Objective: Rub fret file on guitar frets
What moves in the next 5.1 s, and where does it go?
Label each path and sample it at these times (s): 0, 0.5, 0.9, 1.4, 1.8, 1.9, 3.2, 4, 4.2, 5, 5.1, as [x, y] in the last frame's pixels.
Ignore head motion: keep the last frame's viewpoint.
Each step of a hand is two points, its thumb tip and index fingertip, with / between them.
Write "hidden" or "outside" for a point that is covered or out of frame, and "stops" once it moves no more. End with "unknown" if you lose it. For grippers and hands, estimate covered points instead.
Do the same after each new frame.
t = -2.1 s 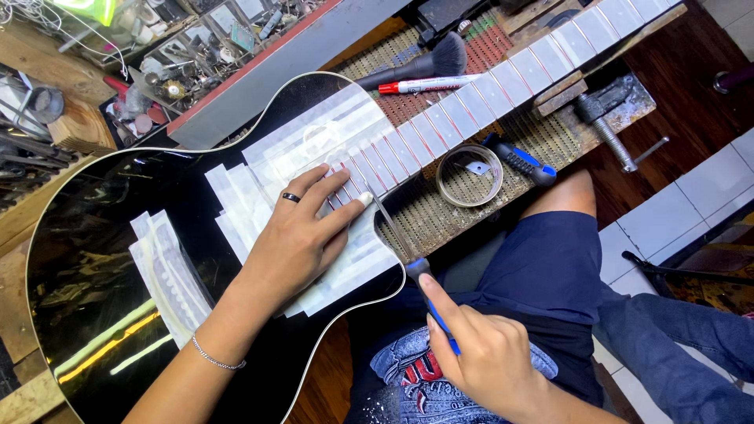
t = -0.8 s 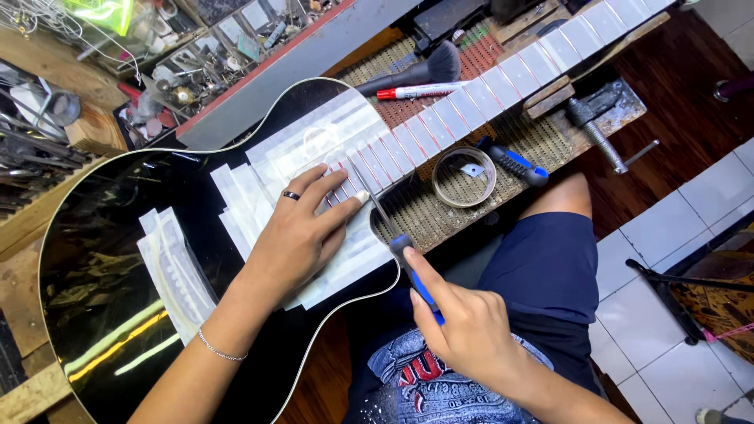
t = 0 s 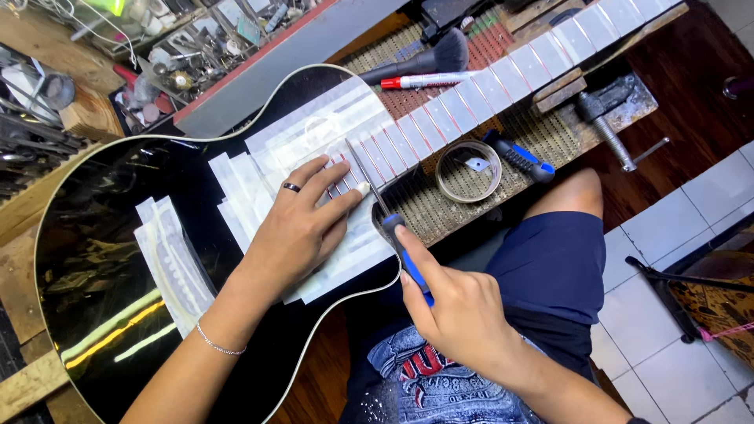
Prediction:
blue-handled fret file: [392, 225] [395, 228] [404, 247] [393, 220] [423, 248] [422, 257] [435, 284] [421, 260] [410, 237] [419, 256] [424, 267]
right hand: [408, 277]/[404, 228] [410, 278]/[408, 232] [418, 294]/[414, 255] [412, 270]/[402, 228] [447, 298]/[436, 253] [447, 308]/[436, 263] [456, 330]/[452, 288] [438, 308]/[436, 263] [435, 280]/[426, 238] [443, 302]/[435, 256] [445, 317]/[439, 268]

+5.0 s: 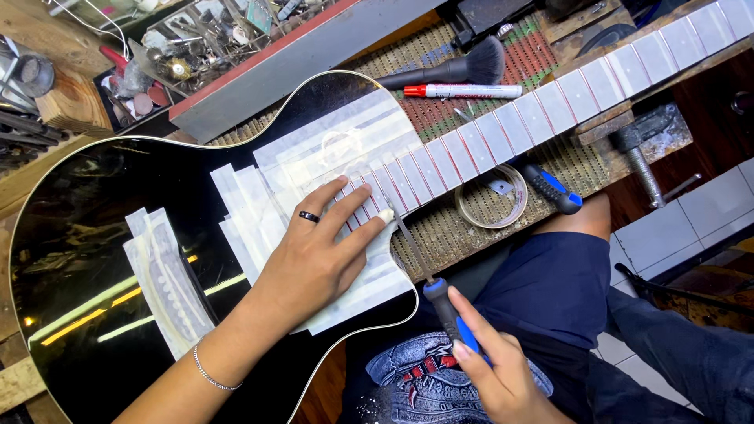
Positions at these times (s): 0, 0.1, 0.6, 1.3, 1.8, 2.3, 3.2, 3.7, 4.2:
blue-handled fret file: [435, 290] [439, 301] [436, 281] [438, 293] [431, 272] [423, 266] [425, 259] [427, 274] [425, 273]
right hand: [459, 344]/[451, 290] [459, 359]/[455, 304] [466, 335]/[456, 280] [463, 348]/[452, 292] [458, 326]/[447, 271] [442, 323]/[438, 268] [459, 307]/[439, 258] [446, 331]/[442, 276] [439, 331]/[439, 276]

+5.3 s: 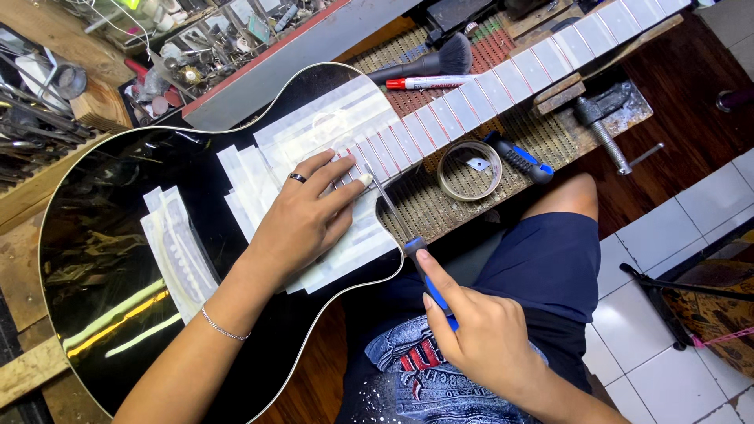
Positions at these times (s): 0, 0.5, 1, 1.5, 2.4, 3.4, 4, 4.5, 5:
blue-handled fret file: [413, 247] [405, 236] [411, 248] [397, 222] [407, 234] [414, 245] [421, 215] [423, 255] [402, 229]
right hand: [430, 299]/[424, 252] [418, 290]/[414, 240] [425, 300]/[423, 250] [410, 276]/[408, 222] [421, 287]/[418, 233] [430, 299]/[426, 245] [434, 273]/[423, 221] [439, 306]/[436, 263] [415, 279]/[413, 231]

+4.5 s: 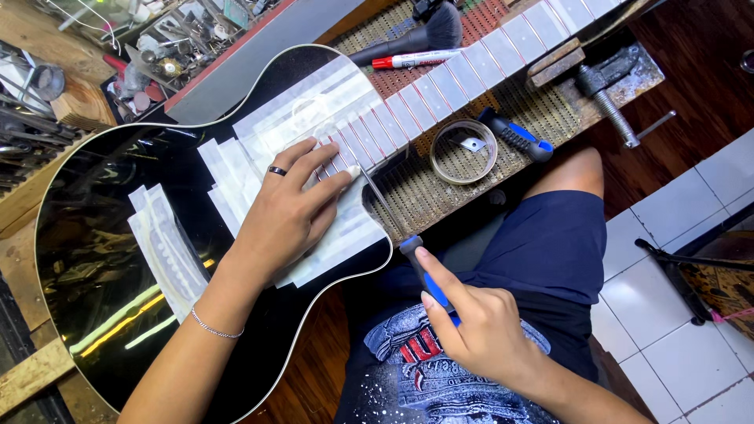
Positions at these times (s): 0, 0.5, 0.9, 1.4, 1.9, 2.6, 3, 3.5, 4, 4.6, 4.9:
blue-handled fret file: [411, 245] [389, 219] [386, 216] [410, 240] [407, 235] [417, 233] [411, 247] [390, 220] [403, 230] [399, 223] [406, 217]
right hand: [429, 296]/[425, 253] [405, 270]/[400, 220] [403, 266]/[398, 218] [434, 293]/[424, 244] [429, 287]/[420, 237] [444, 280]/[432, 231] [432, 304]/[421, 253] [411, 272]/[399, 223] [423, 282]/[408, 231] [418, 273]/[403, 220] [436, 268]/[418, 225]

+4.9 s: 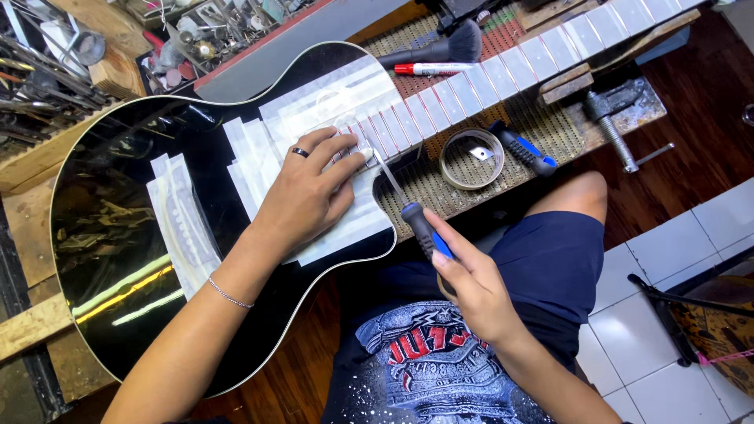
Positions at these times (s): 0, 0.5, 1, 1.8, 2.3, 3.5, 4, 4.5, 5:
blue-handled fret file: [412, 212] [403, 196] [397, 196] [406, 203] [407, 188] [391, 207] [393, 207] [390, 196] [400, 217]
left hand: [346, 177]/[365, 159] [348, 175]/[365, 157] [348, 178]/[363, 162] [349, 176]/[360, 149] [350, 173]/[357, 144] [347, 175]/[354, 154] [347, 177]/[355, 158] [348, 176]/[355, 156] [349, 181]/[358, 165]
right hand: [435, 262]/[422, 221] [429, 242]/[415, 204] [414, 248]/[405, 205] [431, 250]/[418, 208] [439, 225]/[424, 186] [400, 261]/[399, 211] [403, 262]/[403, 210] [398, 250]/[399, 199] [411, 271]/[408, 221]

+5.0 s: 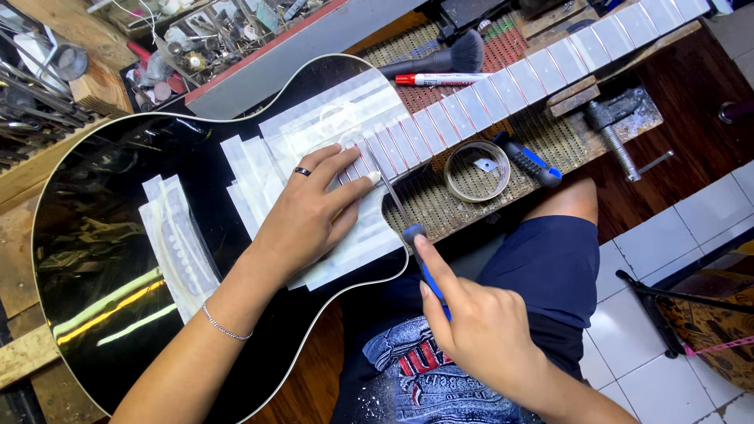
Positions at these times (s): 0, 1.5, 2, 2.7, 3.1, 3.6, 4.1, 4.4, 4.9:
blue-handled fret file: [413, 234] [399, 205] [428, 248] [427, 243] [409, 204] [412, 218] [422, 241] [422, 216] [430, 256]
right hand: [426, 289]/[422, 239] [413, 258]/[405, 209] [451, 301]/[442, 251] [448, 296]/[442, 243] [432, 249]/[424, 204] [430, 271]/[425, 218] [440, 293]/[436, 243] [451, 260]/[434, 219] [452, 311]/[440, 261]

